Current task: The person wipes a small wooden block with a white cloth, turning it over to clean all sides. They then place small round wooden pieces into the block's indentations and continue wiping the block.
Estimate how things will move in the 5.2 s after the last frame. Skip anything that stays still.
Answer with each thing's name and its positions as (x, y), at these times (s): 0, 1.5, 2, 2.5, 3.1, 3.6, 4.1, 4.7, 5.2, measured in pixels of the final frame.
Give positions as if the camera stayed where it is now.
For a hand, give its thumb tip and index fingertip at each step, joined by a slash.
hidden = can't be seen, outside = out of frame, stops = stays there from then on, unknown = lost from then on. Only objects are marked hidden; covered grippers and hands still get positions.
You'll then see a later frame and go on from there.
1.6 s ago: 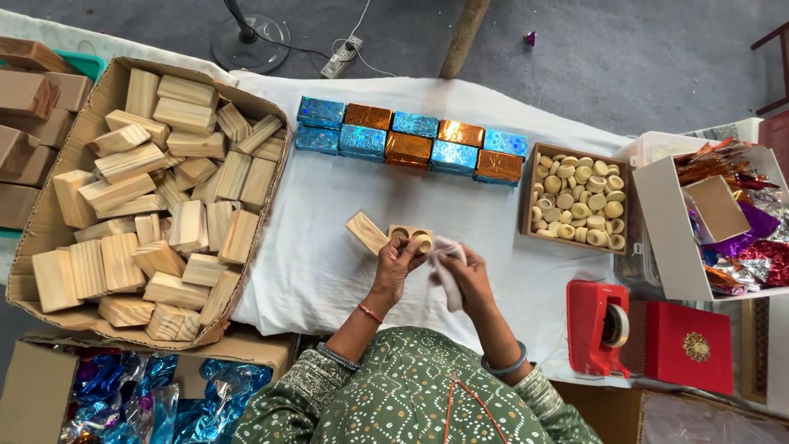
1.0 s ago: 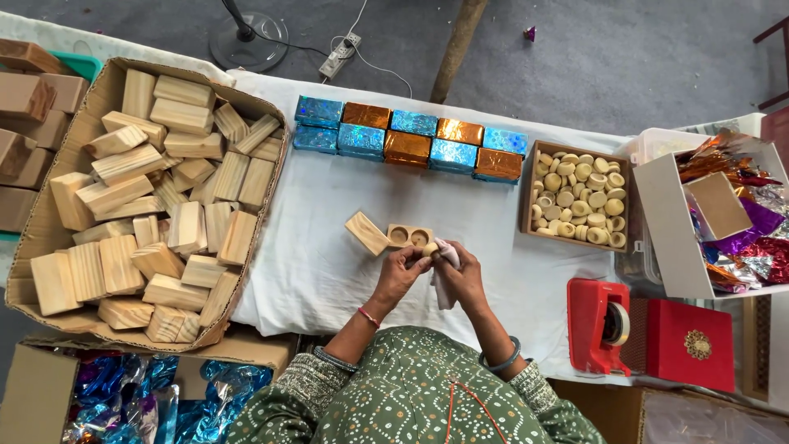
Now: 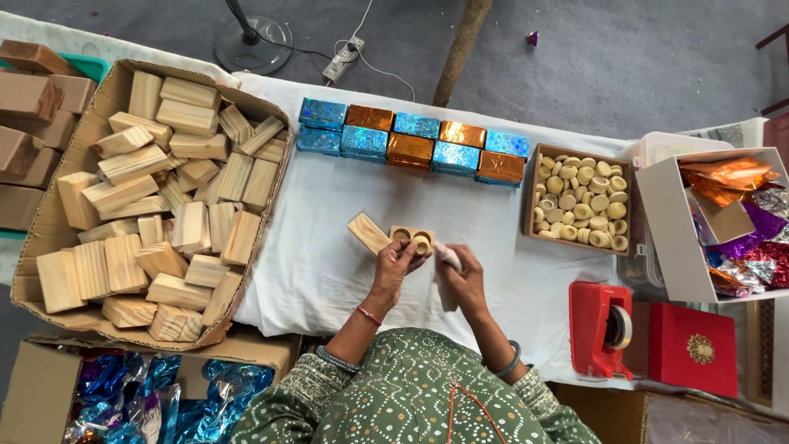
white cloth: (446, 269) (489, 282) (495, 258) (498, 272) (499, 269) (501, 267) (464, 258) (448, 273) (459, 263)
small round wooden cup: (420, 244) (407, 231) (416, 237) stops
small round wooden cup: hidden hidden hidden hidden hidden (475, 248) (451, 249) stops
left hand: (414, 243)/(421, 242) (397, 236)/(403, 229) (467, 229)/(465, 216) (557, 196)/(550, 182) (557, 184)/(547, 174) (473, 251)/(475, 247) (448, 250)/(457, 249) (447, 255)/(448, 262) (447, 254)/(453, 255)
right hand: (441, 260)/(438, 249) (480, 282)/(487, 280) (485, 272)/(500, 247) (492, 281)/(500, 261) (496, 281)/(503, 265) (493, 272)/(500, 259) (457, 265)/(459, 253) (449, 281)/(446, 265) (454, 262)/(452, 240)

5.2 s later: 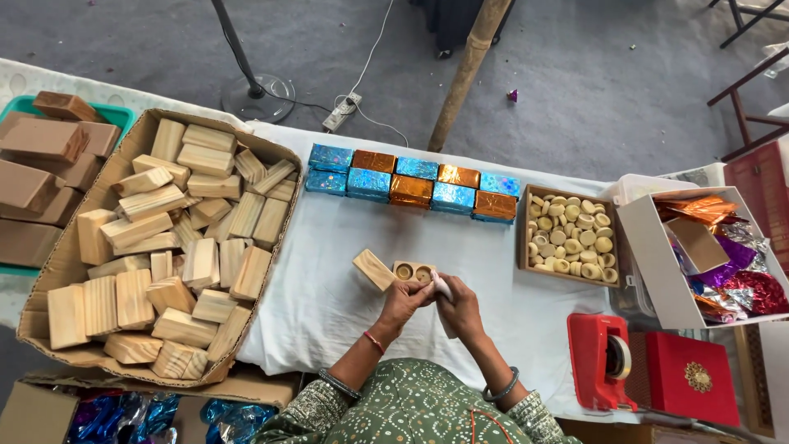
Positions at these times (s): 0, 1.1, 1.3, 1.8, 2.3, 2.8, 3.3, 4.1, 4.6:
white cloth: (443, 294) (443, 310) (428, 295) (428, 280) (436, 299) (419, 290) (434, 289) (434, 288) (436, 296)
small round wooden cup: (430, 284) (429, 277) (421, 275) (419, 276) (422, 285) (416, 276) (415, 279) stops
left hand: (431, 285)/(438, 286) (427, 288)/(433, 267) (417, 277)/(427, 275) (423, 286)/(424, 281) (413, 281)/(422, 286) (412, 277)/(418, 274) (410, 273)/(417, 275) (423, 285)/(430, 288) (411, 279)/(421, 284)
right hand: (439, 293)/(437, 272) (435, 295)/(428, 289) (428, 301)/(427, 292) (428, 288)/(428, 272) (432, 295)/(433, 284) (418, 295)/(419, 281) (427, 292)/(428, 280) (434, 293)/(432, 275) (433, 296)/(434, 281)

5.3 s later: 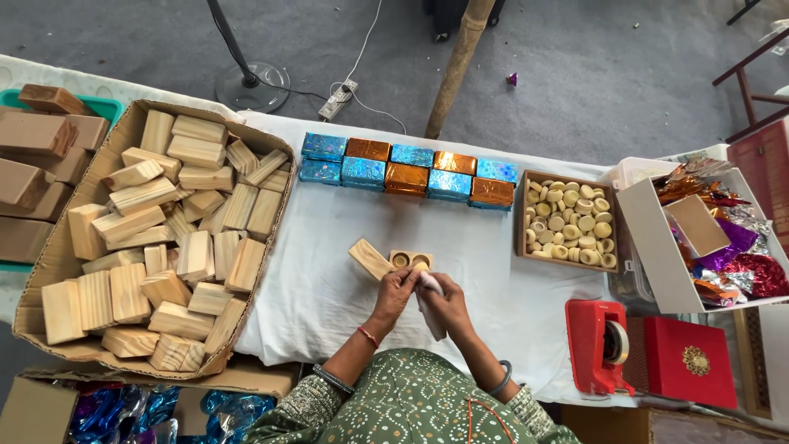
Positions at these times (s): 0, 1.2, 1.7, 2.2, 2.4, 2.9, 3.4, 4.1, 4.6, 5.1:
white cloth: (430, 296) (437, 302) (441, 299) (446, 281) (449, 269) (424, 287) (435, 280) (435, 283) (429, 288) (435, 315)
small round wooden cup: (420, 268) (424, 276) (425, 281) (427, 283) (423, 269) (422, 272) (423, 277) (426, 277) (418, 280) (425, 271)
left hand: (419, 271)/(426, 271) (425, 282)/(427, 268) (427, 284)/(429, 274) (423, 276)/(425, 280) (415, 262)/(418, 265) (418, 271)/(416, 276) (430, 281)/(433, 285) (426, 279)/(436, 290) (420, 275)/(430, 277) (425, 277)/(429, 266)
right hand: (425, 289)/(421, 278) (428, 279)/(423, 281) (432, 281)/(428, 278) (437, 276)/(441, 272) (445, 273)/(450, 260) (431, 293)/(426, 280) (437, 286)/(435, 269) (435, 287)/(435, 272) (428, 289)/(430, 276) (430, 285)/(428, 277)

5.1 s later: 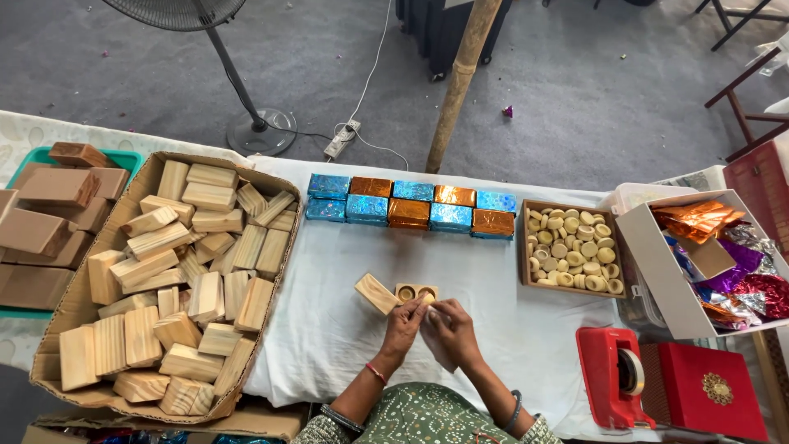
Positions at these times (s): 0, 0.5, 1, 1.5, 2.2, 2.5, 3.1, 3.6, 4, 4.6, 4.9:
white cloth: (438, 343) (434, 314) (435, 309) (425, 306) (430, 335) (432, 345) (481, 343) (478, 343) (494, 327) (520, 318) (520, 318)
left hand: (426, 305)/(430, 294) (428, 311)/(436, 322) (428, 312)/(435, 321) (416, 305)/(423, 304) (420, 313)/(424, 317) (410, 305)/(414, 305) (411, 292)/(409, 285) (424, 291)/(424, 284) (378, 300)/(374, 287) (385, 323)/(363, 316) (389, 301)/(350, 298)
right hand: (432, 313)/(429, 305) (435, 312)/(434, 297) (435, 314)/(434, 300) (425, 312)/(426, 300) (434, 330)/(421, 318) (427, 326)/(421, 317) (476, 339)/(477, 332) (473, 337)/(474, 331) (487, 325)/(490, 312) (430, 315)/(436, 278) (428, 315)/(431, 285)

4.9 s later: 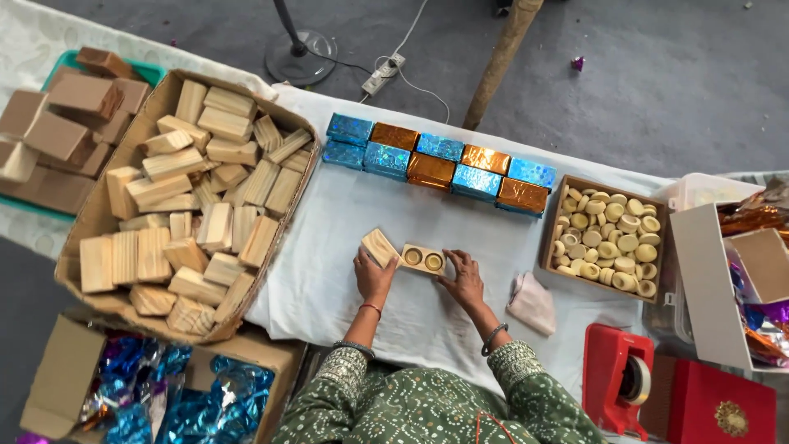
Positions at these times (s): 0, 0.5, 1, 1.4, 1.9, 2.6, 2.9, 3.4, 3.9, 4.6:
white cloth: (531, 303) (531, 303) (531, 303) (531, 303) (531, 303) (422, 256) (420, 260) (414, 262) (415, 267) (431, 268)
left hand: (397, 257)/(359, 246) (403, 245)/(367, 217) (416, 262)/(423, 229) (413, 271)/(434, 249) (410, 278)/(404, 244) (406, 278)/(398, 252) stops
right hand: (434, 280)/(444, 249) (433, 278)/(442, 248) (429, 278)/(447, 242) (431, 280)/(443, 241) (445, 281)/(458, 253) (417, 276)/(416, 256) (411, 279)/(403, 260) (407, 280)/(397, 261) (406, 282)/(396, 267) (423, 282)/(411, 267)

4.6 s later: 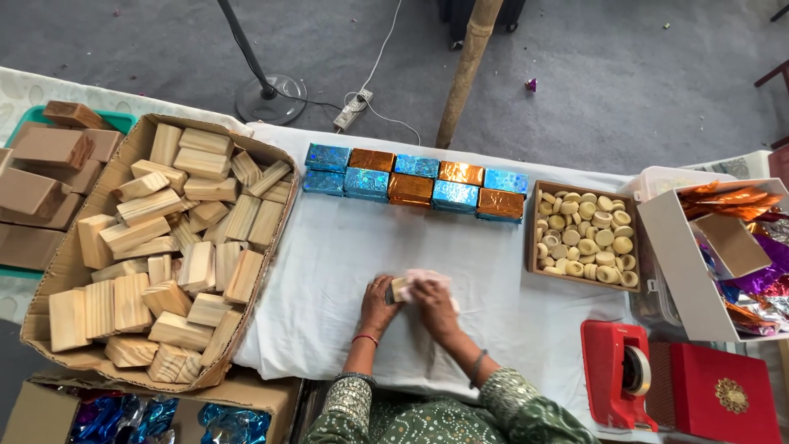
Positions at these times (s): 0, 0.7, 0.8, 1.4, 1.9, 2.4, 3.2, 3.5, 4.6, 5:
white cloth: (430, 285) (433, 281) (414, 284) (424, 284) (429, 306) (439, 283) (462, 292) (441, 295) (441, 282) (455, 307)
wooden block box with two indentations and swivel lid: (411, 287) (411, 285) (416, 281) (410, 289) (417, 319) (429, 276) (431, 298) (411, 288) (428, 303) (430, 314)
left hand: (403, 300)/(394, 277) (406, 298)/(395, 276) (402, 294)/(394, 275) (404, 301)/(396, 278) (413, 303)/(419, 307) (417, 276)/(425, 271) (421, 285)/(430, 280) (404, 281)/(403, 272) (420, 285)/(417, 273) (424, 290)/(419, 278)
right hand: (424, 299)/(411, 286) (425, 293)/(414, 279) (408, 301)/(394, 287) (429, 297)/(416, 269) (433, 326)/(418, 291) (435, 289)/(440, 266) (449, 264)/(439, 262) (437, 295)/(442, 283) (440, 276)/(439, 259) (443, 288)/(441, 281)

